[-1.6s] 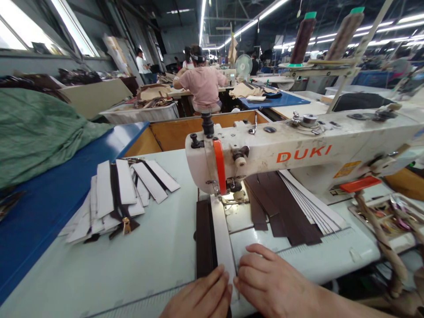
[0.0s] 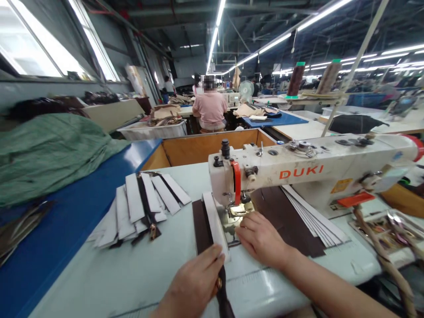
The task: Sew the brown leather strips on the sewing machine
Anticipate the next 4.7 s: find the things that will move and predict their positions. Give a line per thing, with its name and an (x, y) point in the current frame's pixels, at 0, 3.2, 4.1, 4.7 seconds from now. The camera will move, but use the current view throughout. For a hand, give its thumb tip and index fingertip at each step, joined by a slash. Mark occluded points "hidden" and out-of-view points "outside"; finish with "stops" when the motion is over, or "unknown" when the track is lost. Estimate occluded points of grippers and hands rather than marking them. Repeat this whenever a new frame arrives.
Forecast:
zipper panel with brown and white strips: (209, 231) (204, 239) (215, 257) (216, 262)
left hand: (207, 274)/(225, 260) (197, 198)/(194, 195) (213, 264)/(216, 243) (217, 268)/(219, 247)

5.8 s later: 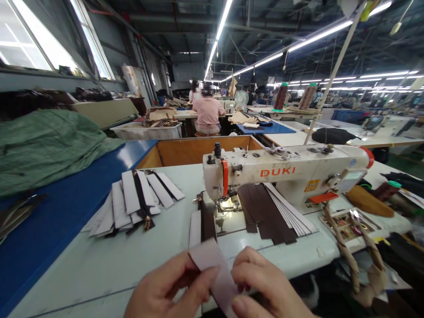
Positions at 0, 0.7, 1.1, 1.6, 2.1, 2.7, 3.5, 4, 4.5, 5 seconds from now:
zipper panel with brown and white strips: (203, 230) (203, 230) (201, 251) (207, 257) (214, 248) (215, 241) (212, 238) (212, 238) (212, 244) (210, 256)
brown leather strip with white backing: (217, 274) (197, 266) (206, 265) (209, 271) (213, 263) (213, 257) (213, 255) (213, 254) (215, 259) (216, 271)
left hand: (208, 263)/(210, 259) (199, 235)/(208, 226) (201, 236)/(210, 230) (203, 246)/(216, 234) (208, 241)/(218, 230) (206, 242)/(218, 230) (207, 242)/(219, 229) (207, 240)/(218, 229) (208, 236)/(217, 229) (206, 243)/(220, 229)
right hand: (223, 302)/(232, 312) (205, 245)/(206, 255) (214, 292)/(205, 254) (216, 276)/(209, 255) (216, 286)/(209, 255) (213, 291)/(209, 256) (213, 279)/(208, 262) (213, 279)/(208, 261) (219, 267)/(214, 257) (217, 247)/(216, 249)

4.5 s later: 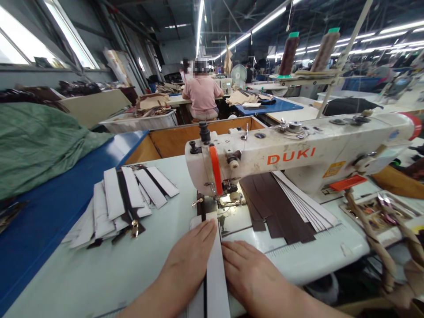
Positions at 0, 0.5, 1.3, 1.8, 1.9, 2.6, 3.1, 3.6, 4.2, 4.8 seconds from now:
zipper panel with brown and white strips: (205, 265) (205, 281) (213, 255) (213, 251) (213, 252) (213, 242) stops
brown leather strip with white backing: (216, 268) (217, 283) (222, 258) (223, 255) (223, 255) (222, 245) stops
left hand: (205, 241)/(217, 229) (205, 248)/(220, 229) (214, 226)/(225, 214) (216, 220)/(225, 211) (216, 220)/(225, 211) (222, 275)/(231, 257) (218, 313)/(235, 298) (220, 316)/(237, 300) outside/(238, 302) (220, 313)/(234, 301)
right hand: (221, 278)/(215, 266) (217, 255)/(216, 256) (221, 237)/(223, 238) (220, 231)/(221, 233) (220, 231)/(221, 233) (239, 265)/(228, 256) (252, 296)/(239, 292) (253, 297)/(240, 293) (247, 301)/(238, 300) (243, 301)/(242, 302)

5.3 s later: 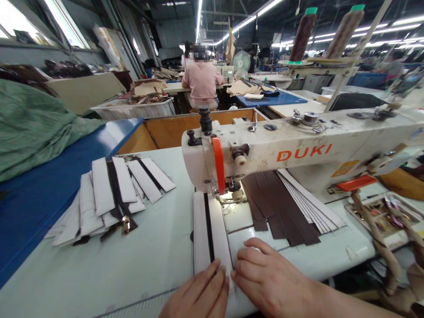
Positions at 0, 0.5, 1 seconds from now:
zipper panel with brown and white strips: (209, 231) (208, 216) (213, 207)
brown leather strip with white backing: (219, 231) (217, 216) (219, 207)
right hand: (238, 287)/(239, 289) (227, 238)/(231, 241) (223, 218)/(220, 215)

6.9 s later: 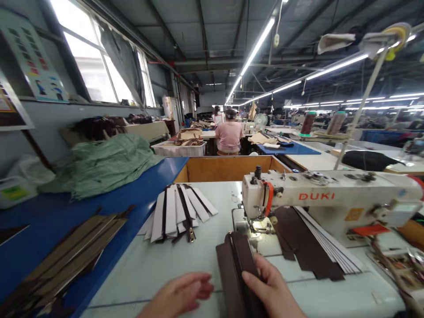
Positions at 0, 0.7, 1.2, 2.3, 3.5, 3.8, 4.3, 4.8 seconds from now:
brown leather zipper panel: (238, 278) (241, 271) hidden (251, 272) (243, 281) (245, 279) (245, 275) (248, 270)
brown leather strip with white backing: hidden hidden (284, 222) hidden (252, 288) (252, 284) (252, 280) (254, 274)
left hand: (195, 274)/(203, 277) (240, 223)/(234, 220) unknown
right hand: (245, 277)/(233, 260) (243, 274)/(239, 272) (285, 235)/(284, 234) unknown

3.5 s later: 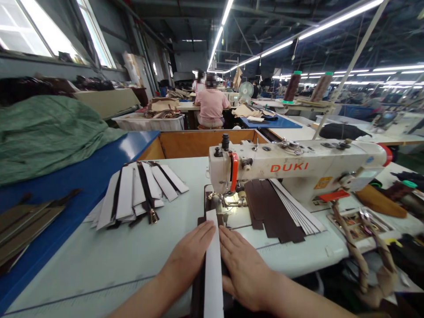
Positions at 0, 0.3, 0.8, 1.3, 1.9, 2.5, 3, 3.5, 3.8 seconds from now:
brown leather zipper panel: (204, 261) (206, 259) (208, 253) (211, 248) (210, 244) (210, 242) (210, 244) (211, 248) (211, 253)
brown leather strip with white backing: (213, 265) (214, 261) (216, 257) (218, 251) (216, 246) (216, 244) (217, 245) (219, 250) (220, 255)
right hand: (216, 281)/(210, 236) (219, 292)/(212, 241) (220, 299)/(212, 258) (221, 278)/(214, 256) (218, 277)/(209, 262) (220, 274)/(209, 263) (219, 275)/(208, 261) (220, 275)/(214, 260) (227, 253)/(227, 255)

